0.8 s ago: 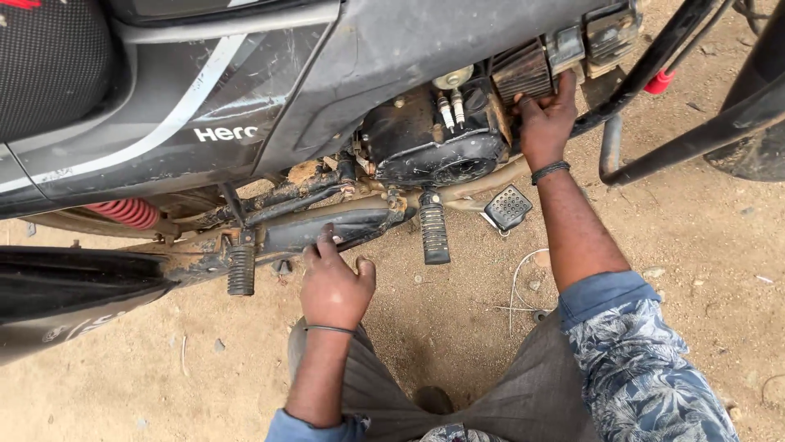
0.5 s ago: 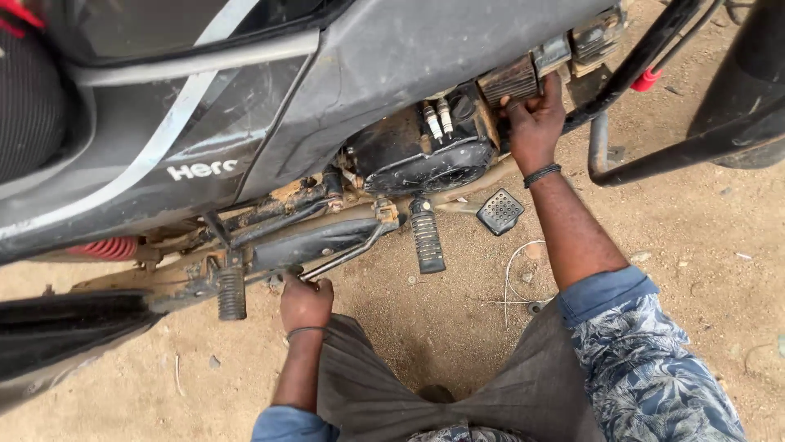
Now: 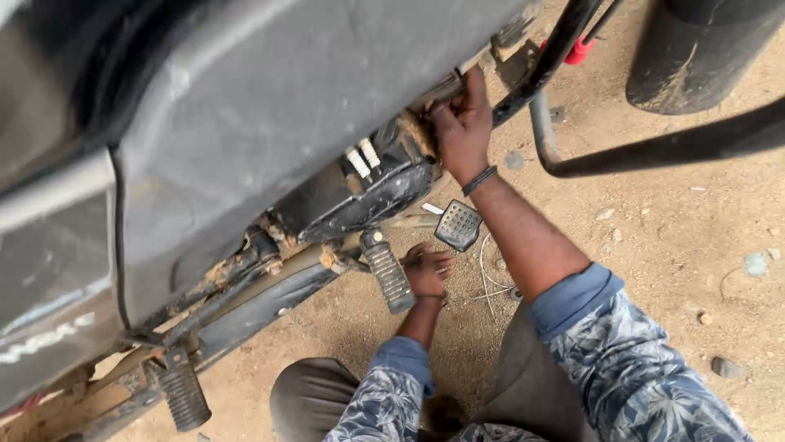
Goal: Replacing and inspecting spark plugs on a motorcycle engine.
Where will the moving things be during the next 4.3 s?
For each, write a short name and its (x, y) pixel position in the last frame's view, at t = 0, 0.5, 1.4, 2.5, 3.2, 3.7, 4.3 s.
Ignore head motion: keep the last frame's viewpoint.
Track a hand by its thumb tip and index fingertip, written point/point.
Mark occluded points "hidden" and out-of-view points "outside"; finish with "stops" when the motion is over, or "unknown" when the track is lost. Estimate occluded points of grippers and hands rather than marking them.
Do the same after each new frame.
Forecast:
kick-start lever with ribbed rubber grip: (415, 260) (311, 283) (236, 370) (238, 371) (240, 370) (239, 370) (249, 368)
left hand: (415, 263)/(415, 262) (318, 288)/(313, 284) (219, 328)/(231, 324) (217, 330)/(233, 320) (215, 328)/(233, 316) (213, 330)/(227, 315) (220, 323)/(238, 314)
right hand: (442, 102)/(459, 63) (451, 79)/(485, 27) (449, 179)/(417, 142) (430, 219)/(419, 205) (408, 226)/(413, 187) (420, 243)/(410, 196) (425, 238)/(411, 186)

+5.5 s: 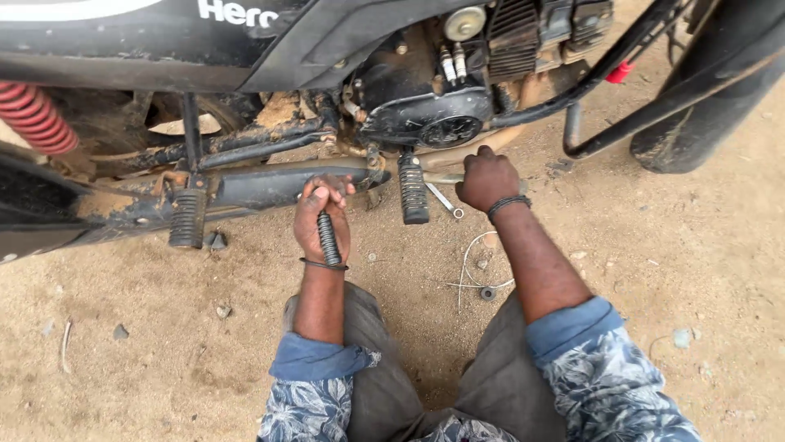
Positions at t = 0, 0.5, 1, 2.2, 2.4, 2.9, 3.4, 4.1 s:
kick-start lever with ribbed rubber grip: (326, 235) (324, 236) (341, 202) (399, 214) (353, 208) stops
white ceramic spark plug: (448, 65) (448, 65) (448, 65) (448, 65) (460, 74) (470, 183) (463, 216) (470, 216)
white ceramic spark plug: (460, 61) (460, 61) (460, 61) (460, 61) (471, 65) (486, 185) (495, 213) (497, 226)
left hand: (320, 192)/(330, 196) (290, 202)/(302, 218) (297, 169)/(314, 184) (378, 178)/(390, 172) (351, 180)/(349, 175) (464, 201)/(461, 169) (467, 231)/(480, 202) (464, 236)/(485, 204)
right hand: (462, 184)/(473, 167) (453, 175)/(474, 153) (469, 168)/(474, 160) (451, 94)/(483, 71) (461, 91)/(470, 78) (488, 188)/(490, 184) (495, 234)/(502, 216) (500, 249)/(502, 215)

